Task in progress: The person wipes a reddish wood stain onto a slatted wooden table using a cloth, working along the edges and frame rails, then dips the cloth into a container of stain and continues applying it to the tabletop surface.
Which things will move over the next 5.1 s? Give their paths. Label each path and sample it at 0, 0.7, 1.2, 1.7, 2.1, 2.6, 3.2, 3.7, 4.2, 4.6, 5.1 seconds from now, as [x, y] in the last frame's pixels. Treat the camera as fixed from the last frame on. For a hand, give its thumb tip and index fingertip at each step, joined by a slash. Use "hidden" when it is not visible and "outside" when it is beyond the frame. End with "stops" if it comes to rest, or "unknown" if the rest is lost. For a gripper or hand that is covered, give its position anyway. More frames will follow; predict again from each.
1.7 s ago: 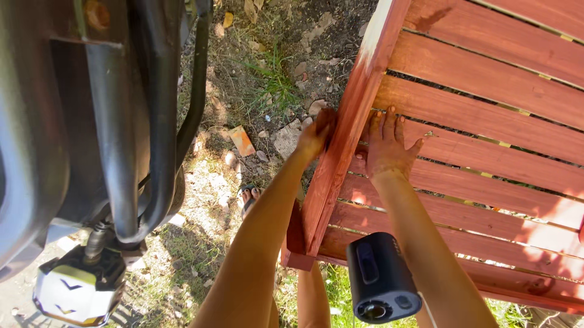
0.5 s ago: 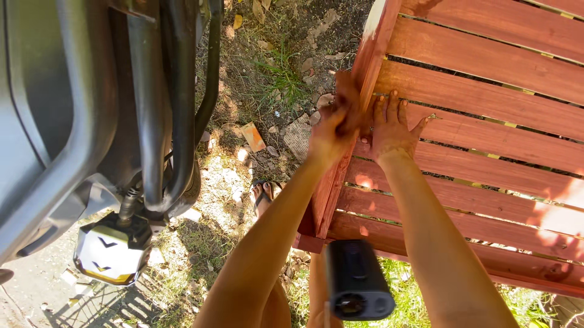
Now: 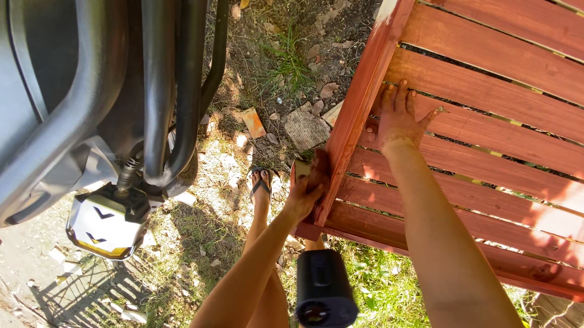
reddish-brown stained cloth: [319, 170] [325, 139] [328, 149] [382, 87] [495, 196] outside hidden hidden hidden hidden hidden
left hand: [326, 184]/[324, 176] [337, 137]/[328, 134] [338, 156]/[328, 142] [397, 91]/[399, 87] [521, 158]/[528, 152] outside outside unknown
right hand: [374, 132]/[391, 85] [372, 134]/[394, 83] [367, 135]/[392, 85] [414, 117]/[451, 89] outside/[515, 123] outside unknown

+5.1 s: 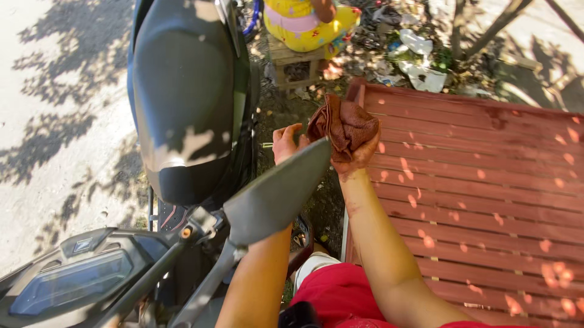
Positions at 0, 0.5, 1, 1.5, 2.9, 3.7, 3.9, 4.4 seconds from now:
reddish-brown stained cloth: [342, 126] [322, 119] [299, 92] [302, 58] [343, 219] [295, 193] [297, 185] [302, 171]
left hand: [302, 140]/[297, 129] [290, 113]/[286, 104] [268, 86]/[262, 80] [275, 58]/[268, 54] [378, 191]/[406, 189] [347, 173]/[359, 181] [341, 172]/[352, 181] [334, 172]/[340, 181]
right hand: [378, 119]/[344, 101] [348, 107]/[319, 98] [321, 81]/[293, 77] [323, 48]/[298, 46] [332, 243]/[348, 221] [283, 202]/[295, 208] [290, 194]/[289, 198] [293, 176]/[294, 181]

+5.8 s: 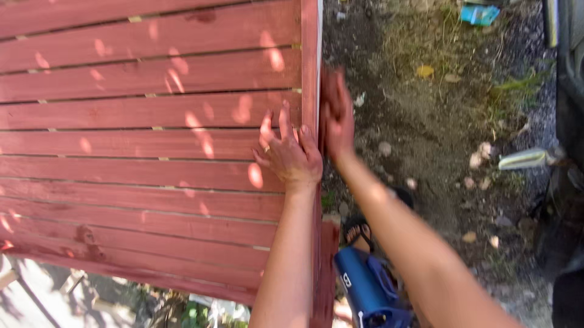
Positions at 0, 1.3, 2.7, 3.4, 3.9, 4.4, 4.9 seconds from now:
reddish-brown stained cloth: [326, 100] [320, 201] [318, 85] outside [320, 106] [326, 24] outside
left hand: [304, 127]/[284, 105] [296, 125]/[280, 106] [300, 125]/[284, 107] [301, 127]/[285, 107] [304, 128]/[287, 109] [305, 126]/[287, 102] outside
right hand: [317, 102]/[339, 61] [316, 186]/[330, 162] [312, 102]/[320, 68] outside [317, 106]/[322, 75] [322, 7]/outside outside

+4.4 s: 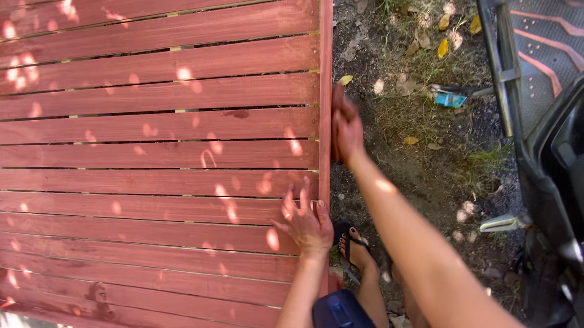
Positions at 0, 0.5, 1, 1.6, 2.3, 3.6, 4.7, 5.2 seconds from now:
reddish-brown stained cloth: [337, 118] [336, 94] [339, 126] [336, 71] [337, 16] [336, 137] outside outside
left hand: [322, 199]/[306, 178] [319, 105]/[305, 89] [310, 113]/[294, 98] [312, 116]/[299, 99] [315, 117]/[303, 102] [311, 117]/[298, 102] outside outside
right hand: [334, 107]/[335, 89] [335, 88]/[342, 71] [334, 136]/[335, 109] [334, 77]/[333, 56] outside [331, 143]/[333, 125] outside outside

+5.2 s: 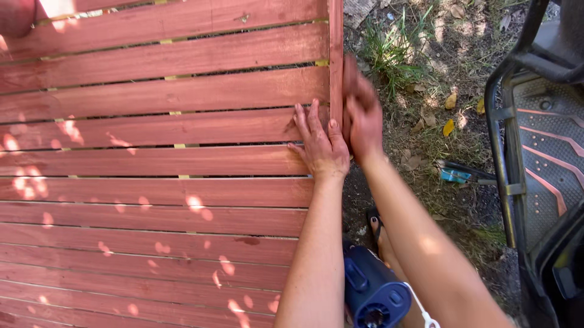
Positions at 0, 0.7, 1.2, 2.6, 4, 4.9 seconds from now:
reddish-brown stained cloth: [350, 87] [346, 101] [345, 105] [341, 113] [359, 49] [328, 226]
left hand: [334, 118]/[314, 100] [333, 125]/[318, 109] [330, 129]/[317, 112] [327, 132]/[314, 114] [334, 104]/[313, 87] [304, 284]/[282, 270]
right hand: [349, 97]/[350, 76] [345, 117]/[346, 96] [344, 121]/[345, 95] [346, 117]/[342, 95] [355, 34]/outside [319, 237]/[324, 222]

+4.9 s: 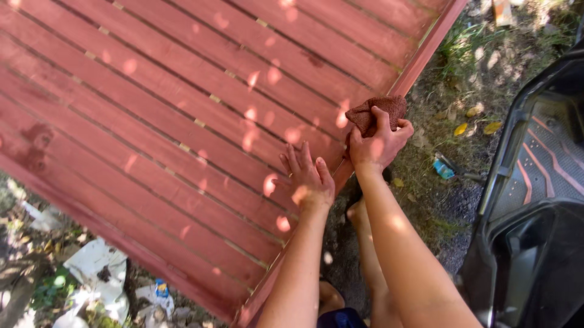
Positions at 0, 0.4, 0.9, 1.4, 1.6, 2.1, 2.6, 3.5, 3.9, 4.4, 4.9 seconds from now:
reddish-brown stained cloth: [374, 117] [349, 154] [356, 124] [381, 68] [372, 79] [344, 129] [398, 60] [328, 148] [370, 88] [286, 207] [237, 238]
left hand: [318, 158]/[303, 141] [316, 170]/[301, 152] [320, 156]/[302, 141] [319, 144]/[298, 127] [318, 135]/[295, 117] [314, 126]/[297, 111] [315, 133]/[298, 120] [272, 185]/[259, 167] [264, 198]/[249, 178] [225, 210]/[222, 195] [207, 252]/[197, 235]
right hand: [356, 127]/[376, 109] [338, 162]/[352, 149] [363, 111]/[375, 99] [395, 43]/[402, 32] [388, 54]/[398, 43] [331, 129]/[362, 113] [403, 47]/[404, 40] [337, 135]/[353, 121] [379, 77]/[392, 60] [273, 231]/[272, 221] [254, 254]/[246, 263]

